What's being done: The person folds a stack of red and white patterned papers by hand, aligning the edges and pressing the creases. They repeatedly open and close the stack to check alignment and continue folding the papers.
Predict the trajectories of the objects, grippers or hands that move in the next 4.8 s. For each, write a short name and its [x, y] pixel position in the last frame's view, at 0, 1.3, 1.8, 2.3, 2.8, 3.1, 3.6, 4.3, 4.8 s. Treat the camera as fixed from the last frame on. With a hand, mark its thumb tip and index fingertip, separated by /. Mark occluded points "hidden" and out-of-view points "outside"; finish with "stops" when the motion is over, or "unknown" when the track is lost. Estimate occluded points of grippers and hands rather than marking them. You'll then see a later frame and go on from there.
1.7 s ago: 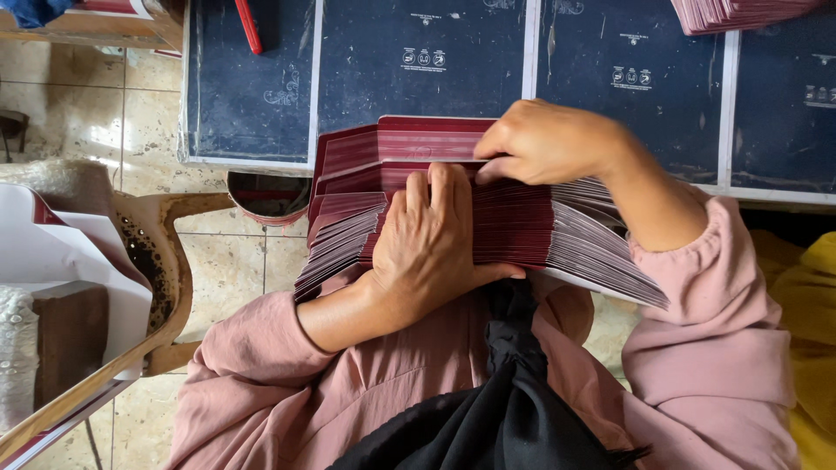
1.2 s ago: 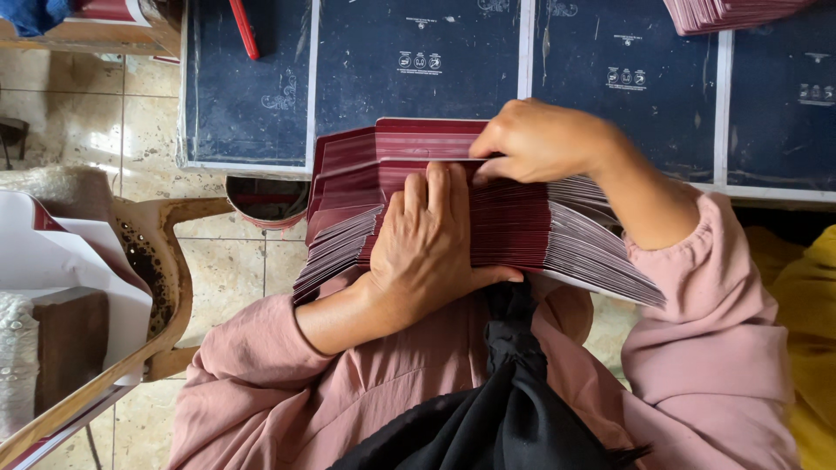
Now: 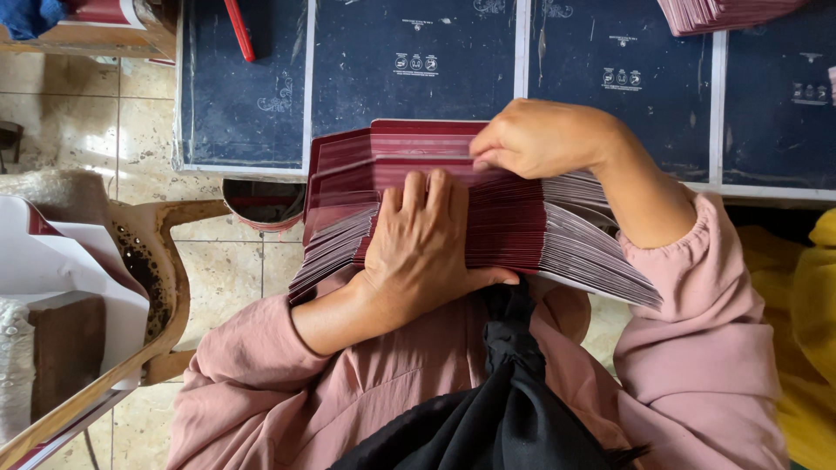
stack of red and white patterned papers: [470, 218] [473, 214] [474, 214] [475, 214] [475, 215] [475, 214] [465, 201] [481, 200] [472, 220]
left hand: [519, 285]/[450, 195] [519, 283]/[452, 176] [521, 284]/[450, 179] [521, 284]/[452, 189] [521, 287]/[451, 190] [525, 280]/[446, 191] [507, 240]/[436, 159] [524, 257]/[437, 179] [509, 244]/[435, 166]
right hand: [479, 169]/[484, 174] [466, 182]/[502, 169] [467, 185]/[495, 173] [467, 187]/[486, 171] [472, 181]/[486, 165] [480, 133]/[468, 141] [482, 202]/[467, 140] [463, 139]/[500, 140] [449, 171]/[494, 157]

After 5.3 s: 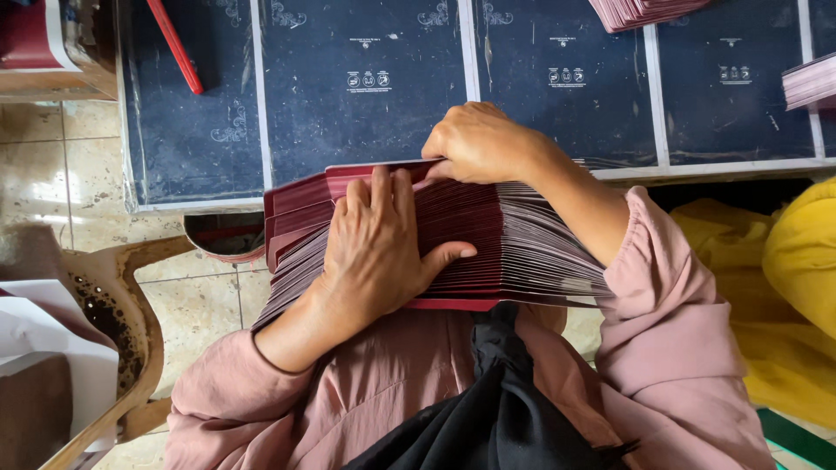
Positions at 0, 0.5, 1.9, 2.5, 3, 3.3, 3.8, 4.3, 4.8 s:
left hand: [475, 249]/[398, 185] [481, 265]/[411, 222] [474, 237]/[403, 191] [473, 241]/[401, 197] [475, 244]/[401, 171] [473, 242]/[404, 194] [475, 244]/[404, 183] [476, 247]/[405, 166] [478, 245]/[410, 192]
right hand: [417, 186]/[454, 175] [433, 170]/[448, 182] [428, 167]/[452, 177] [419, 162]/[423, 177] [413, 175]/[437, 163] [417, 173]/[436, 183] [418, 175]/[419, 181] [416, 182]/[429, 182] [415, 182]/[434, 174]

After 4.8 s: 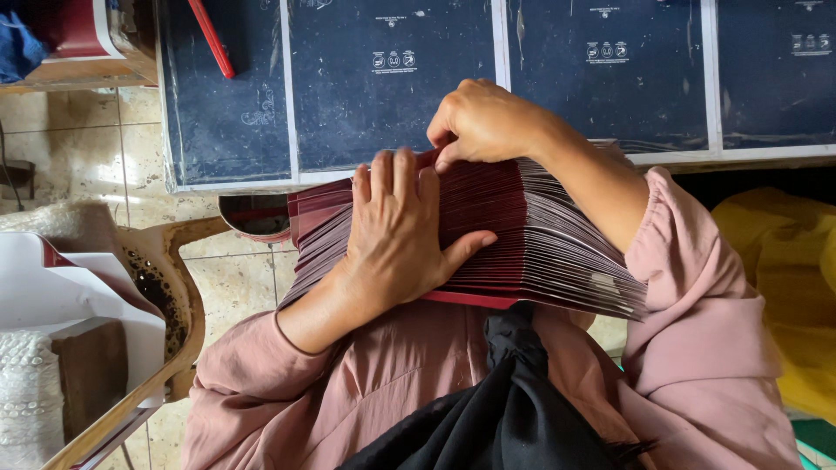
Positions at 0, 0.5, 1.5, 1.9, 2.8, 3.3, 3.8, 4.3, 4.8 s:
stack of red and white patterned papers: [464, 225] [442, 195] [448, 255] [447, 187] [447, 189] [442, 190] stops
left hand: [495, 235]/[427, 178] [469, 150]/[415, 123] [389, 184]/[398, 189] [443, 260]/[393, 155] [461, 117]/[401, 120] [467, 105]/[423, 125] [462, 106]/[417, 121] [433, 107]/[386, 121] [478, 112]/[428, 118]
right hand: [436, 167]/[454, 160] [500, 221]/[489, 152] [432, 318]/[458, 182] [434, 238]/[460, 136] [431, 161]/[472, 122] [455, 146]/[482, 128] [440, 161]/[464, 127] [424, 166]/[472, 124] [444, 138]/[469, 140]

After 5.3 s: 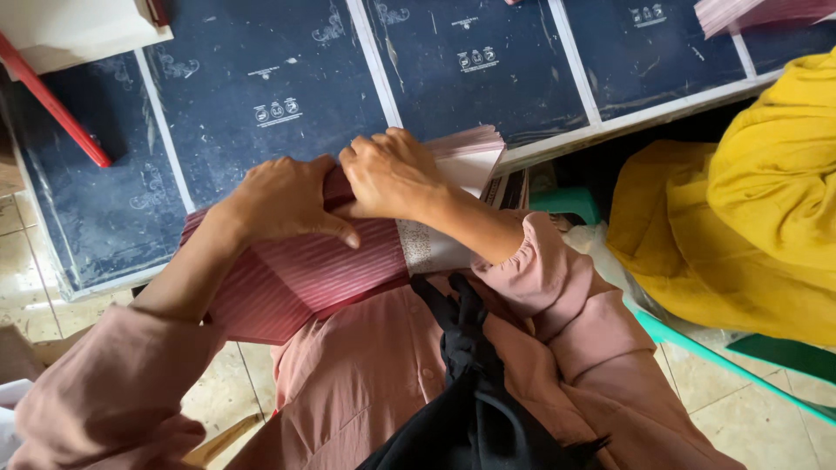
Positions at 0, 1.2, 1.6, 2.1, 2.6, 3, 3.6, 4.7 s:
stack of red and white patterned papers: [346, 238] [378, 153] [399, 165] [410, 161] [406, 159] [413, 164] [369, 67] [369, 230]
left hand: [365, 252]/[330, 189] [333, 157]/[333, 168] [395, 204]/[378, 202] [350, 183]/[295, 116] [330, 116]/[293, 99] [326, 134]/[297, 133] [219, 116]/[181, 113] [212, 245]/[229, 226]
right hand: [340, 205]/[358, 174] [491, 257]/[474, 267] [514, 261]/[493, 229] [493, 250]/[481, 230] [514, 234]/[506, 223] [526, 226]/[508, 208] [501, 130]/[524, 80] [465, 154]/[478, 138]

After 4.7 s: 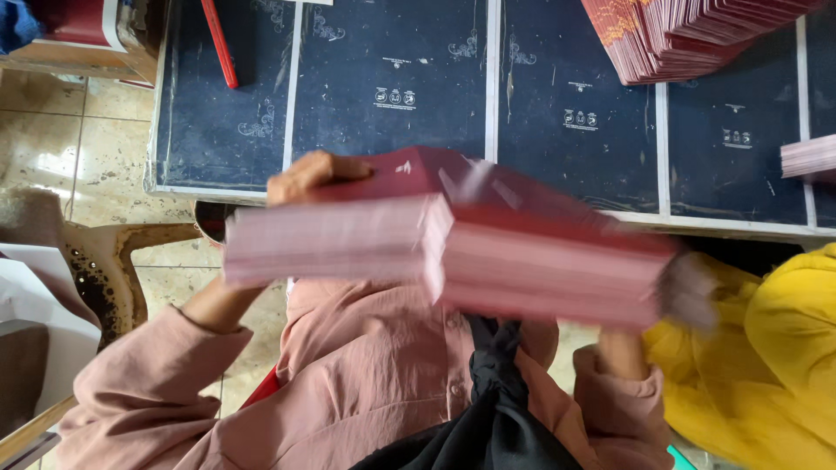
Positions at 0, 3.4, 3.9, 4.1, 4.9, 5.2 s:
stack of red and white patterned papers: [464, 235] [450, 223] [452, 221] [445, 226] [435, 228] [435, 231]
right hand: [561, 200]/[578, 191] [552, 284]/[555, 274] [569, 306]/[529, 280] [609, 285]/[610, 268] [495, 191]/[511, 167] [498, 212]/[518, 192]

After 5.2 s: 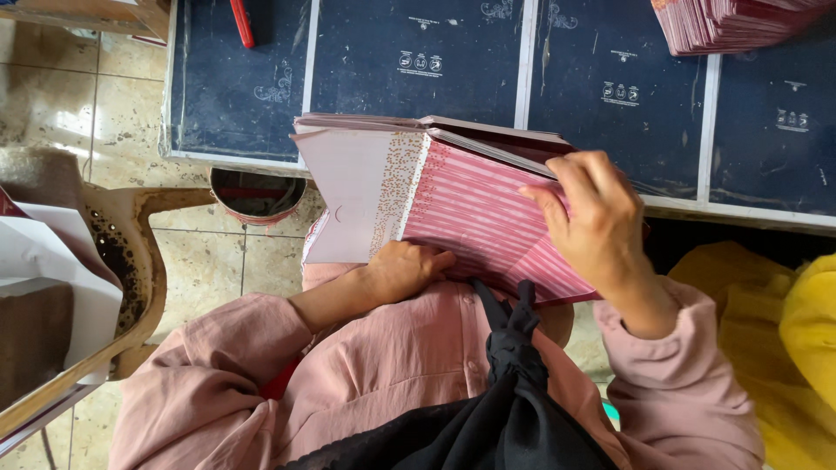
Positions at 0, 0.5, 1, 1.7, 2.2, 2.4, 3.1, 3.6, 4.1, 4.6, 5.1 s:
stack of red and white patterned papers: [460, 202] [464, 197] [471, 191] [468, 201] [470, 198] [468, 198] [481, 196] [486, 197] [484, 200] [482, 205] [482, 207]
left hand: [440, 275]/[453, 258] [478, 223]/[475, 214] [490, 188]/[497, 198] [481, 183]/[495, 146] [481, 182]/[493, 177] [501, 186]/[493, 169] [512, 192]/[496, 179] [517, 197]/[500, 184] [512, 208]/[501, 185] [510, 215]/[501, 190] [517, 218]/[505, 196]
right hand: [530, 185]/[552, 164] [523, 174]/[539, 162] [542, 166]/[556, 177] [527, 175]/[543, 182] [528, 168]/[544, 165] [527, 171]/[535, 161] [523, 180]/[537, 151] [525, 179]/[533, 165] [525, 179]/[534, 171] [524, 179]/[527, 174] [528, 178]/[536, 172]

